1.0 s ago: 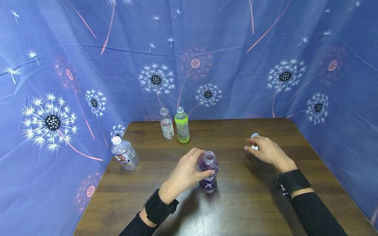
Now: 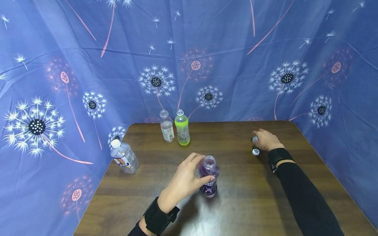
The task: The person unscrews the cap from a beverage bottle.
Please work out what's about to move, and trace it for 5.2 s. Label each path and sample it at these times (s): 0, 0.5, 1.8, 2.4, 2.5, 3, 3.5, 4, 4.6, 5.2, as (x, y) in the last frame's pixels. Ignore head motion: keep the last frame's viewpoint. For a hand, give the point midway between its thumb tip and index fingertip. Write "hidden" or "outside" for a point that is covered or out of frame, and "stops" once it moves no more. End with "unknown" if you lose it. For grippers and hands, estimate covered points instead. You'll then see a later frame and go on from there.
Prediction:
translucent bottle cap: (255, 140) (254, 140) (249, 136) (236, 140) (233, 141) (217, 153) (207, 162) (207, 160) stops
right hand: (256, 139) (256, 141) (248, 136) (234, 140) (232, 141) (215, 155) (207, 164) (206, 163) stops

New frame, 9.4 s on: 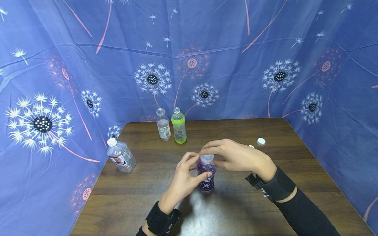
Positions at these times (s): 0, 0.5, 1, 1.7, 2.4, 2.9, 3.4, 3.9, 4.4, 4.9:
purple-labeled bottle: (206, 175) (206, 174) (207, 175) (207, 176) (197, 168) (180, 155) (164, 144) (154, 135) (148, 129) (143, 129)
translucent bottle cap: (207, 158) (207, 158) (207, 158) (207, 156) (194, 149) (177, 137) (158, 126) (148, 118) (142, 111) (136, 112)
left hand: (208, 165) (208, 165) (209, 165) (209, 166) (196, 159) (178, 146) (160, 134) (150, 125) (144, 118) (138, 118)
right hand: (208, 160) (208, 161) (208, 161) (220, 154) (228, 156) (231, 158) (232, 160) (234, 162) (238, 163) (240, 164)

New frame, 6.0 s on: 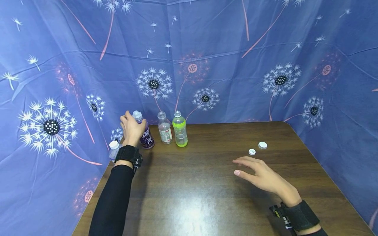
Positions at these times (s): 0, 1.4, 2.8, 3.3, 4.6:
small clear bottle with white and red label: (165, 128) (166, 129) (165, 133) (172, 145) (200, 179)
left hand: (134, 115) (161, 114) (161, 121) (170, 134) (199, 168)
right hand: (238, 169) (238, 174) (249, 166) (252, 160) (261, 146)

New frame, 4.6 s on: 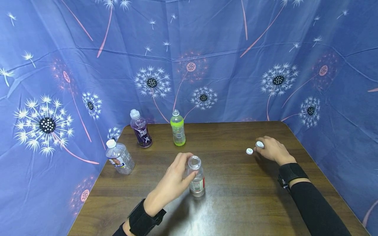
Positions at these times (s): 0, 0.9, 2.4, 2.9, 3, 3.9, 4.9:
wide white bottle cap: (260, 144) (257, 144) (259, 145) (256, 140) (253, 140) (223, 142) (198, 159)
right hand: (259, 145) (259, 145) (261, 145) (256, 141) (253, 141) (224, 145) (199, 163)

